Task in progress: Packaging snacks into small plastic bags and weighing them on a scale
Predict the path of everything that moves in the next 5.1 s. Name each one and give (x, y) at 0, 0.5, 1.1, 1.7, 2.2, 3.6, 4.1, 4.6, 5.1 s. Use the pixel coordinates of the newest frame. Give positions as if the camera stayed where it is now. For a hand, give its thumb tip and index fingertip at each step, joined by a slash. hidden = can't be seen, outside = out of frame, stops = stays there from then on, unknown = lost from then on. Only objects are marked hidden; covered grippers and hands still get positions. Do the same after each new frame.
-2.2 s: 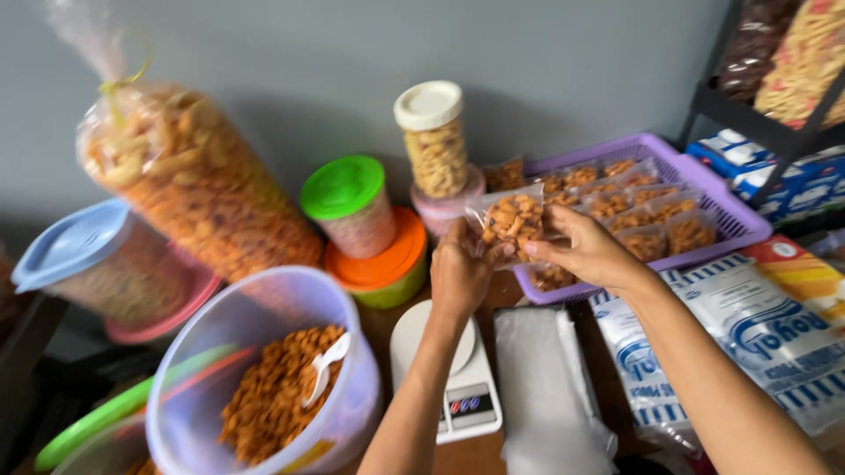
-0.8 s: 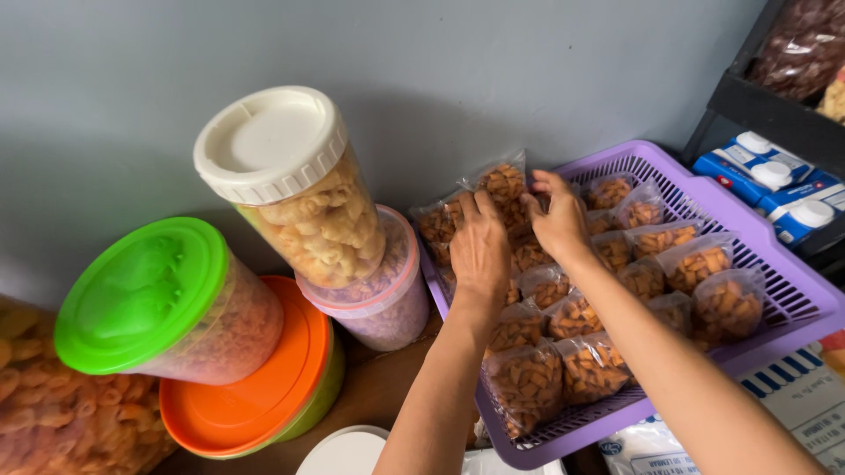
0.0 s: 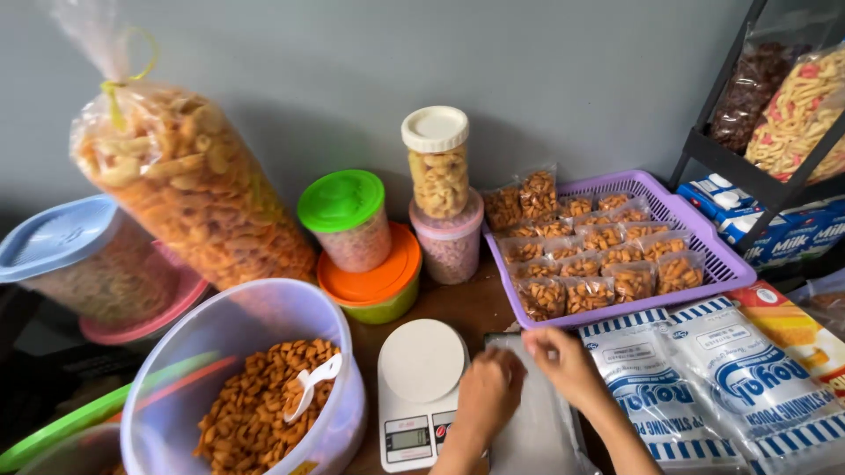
small clear plastic bag: (531, 389) (531, 389) (527, 454) outside outside outside (242, 401) (275, 366) (246, 381)
left hand: (519, 367)/(515, 371) (525, 473)/(521, 474) (488, 443)/(492, 457) outside outside outside (184, 431)/(157, 400) (220, 401)/(216, 382) (207, 394)/(225, 371)
right hand: (527, 351)/(523, 344) (537, 465)/(531, 453) (543, 465)/(566, 440) outside outside outside (230, 413)/(232, 362) (280, 355)/(274, 339) (247, 383)/(211, 378)

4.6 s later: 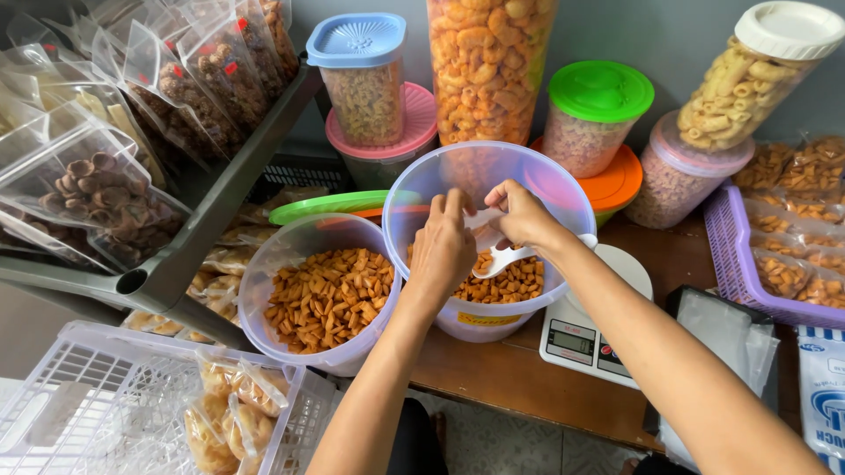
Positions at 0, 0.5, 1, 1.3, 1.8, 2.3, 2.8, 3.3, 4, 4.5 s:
small clear plastic bag: (483, 227) (463, 229) (480, 228) (478, 228) (480, 219) (463, 209) (462, 209) (458, 207) (453, 204) (465, 211)
white plastic scoop: (518, 255) (518, 255) (518, 255) (518, 255) (518, 255) (518, 255) (506, 245) (485, 272) (544, 206) (517, 173)
left hand: (462, 232)/(468, 214) (446, 223)/(461, 211) (490, 256)/(466, 180) (503, 249)/(467, 186) (506, 244)/(462, 192) (488, 226)/(436, 181) (499, 221)/(430, 178) (493, 219)/(431, 179) (487, 210)/(427, 177) (497, 221)/(442, 184)
right hand: (490, 220)/(488, 203) (482, 228)/(453, 211) (482, 226)/(482, 218) (474, 218)/(462, 209) (478, 204)/(463, 197) (509, 177)/(512, 178) (504, 248)/(509, 241) (482, 279)/(481, 269) (576, 211)/(558, 204) (541, 189)/(531, 168)

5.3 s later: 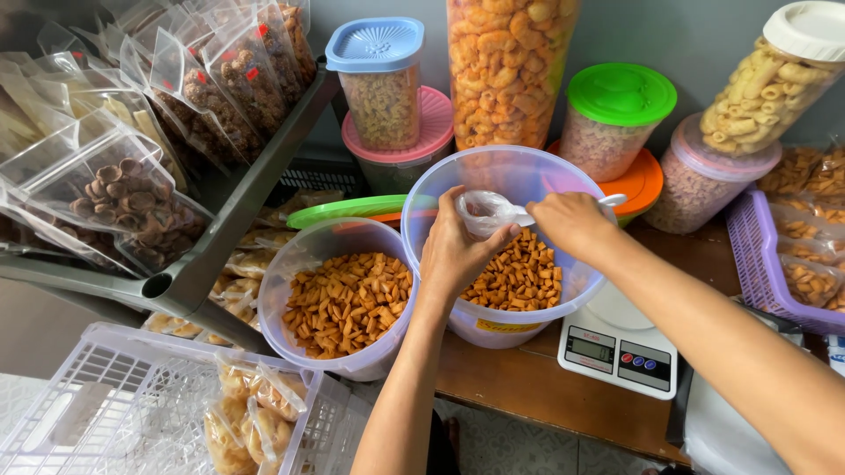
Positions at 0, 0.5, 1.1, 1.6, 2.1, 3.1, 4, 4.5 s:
small clear plastic bag: (485, 214) (486, 214) (486, 216) (481, 211) (481, 211) (487, 209) (501, 214) (505, 211)
white plastic scoop: (539, 212) (550, 248) (545, 286) (521, 274) (573, 179) (526, 165) (532, 181) (529, 163)
left hand: (518, 228)/(461, 190) (518, 228)/(461, 190) (518, 230)/(462, 191) (513, 221)/(454, 185) (512, 221)/(455, 188) (512, 219)/(463, 187) (527, 241)/(480, 187) (485, 221)/(470, 191)
right hand: (548, 218)/(532, 213) (566, 244)/(561, 245) (553, 286)/(550, 291) (539, 266)/(531, 273) (605, 181)/(585, 173) (567, 184)/(540, 161) (518, 204)/(525, 204) (524, 191)/(532, 194)

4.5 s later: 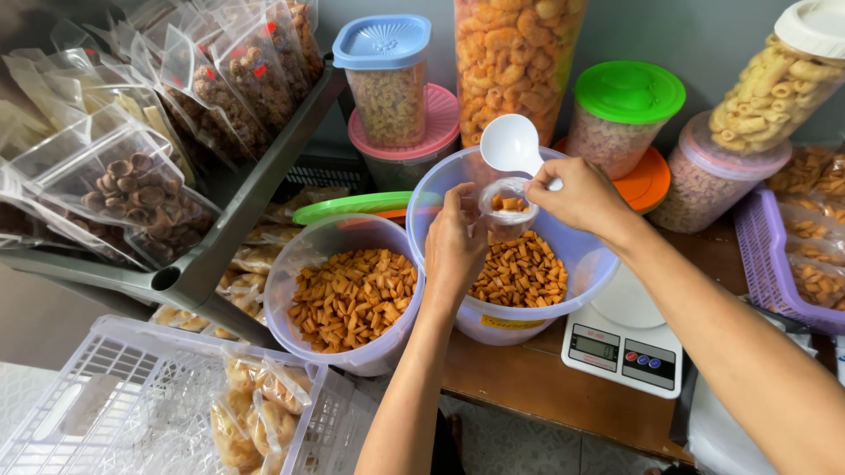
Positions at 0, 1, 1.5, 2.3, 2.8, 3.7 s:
small clear plastic bag: (507, 210) (503, 228) (497, 216) (496, 218) (493, 217) (488, 218)
white plastic scoop: (531, 162) (523, 201) (543, 244) (511, 276) (579, 208) (534, 196)
left hand: (487, 220)/(472, 190) (488, 243)/(489, 228) (474, 222)/(482, 222) (478, 217)/(480, 212) (464, 218)/(474, 204) (477, 218)/(472, 214)
right hand: (526, 190)/(534, 193) (528, 203)/(530, 206) (554, 244)/(554, 247) (523, 270)/(524, 277) (611, 210)/(592, 211) (557, 215)/(544, 198)

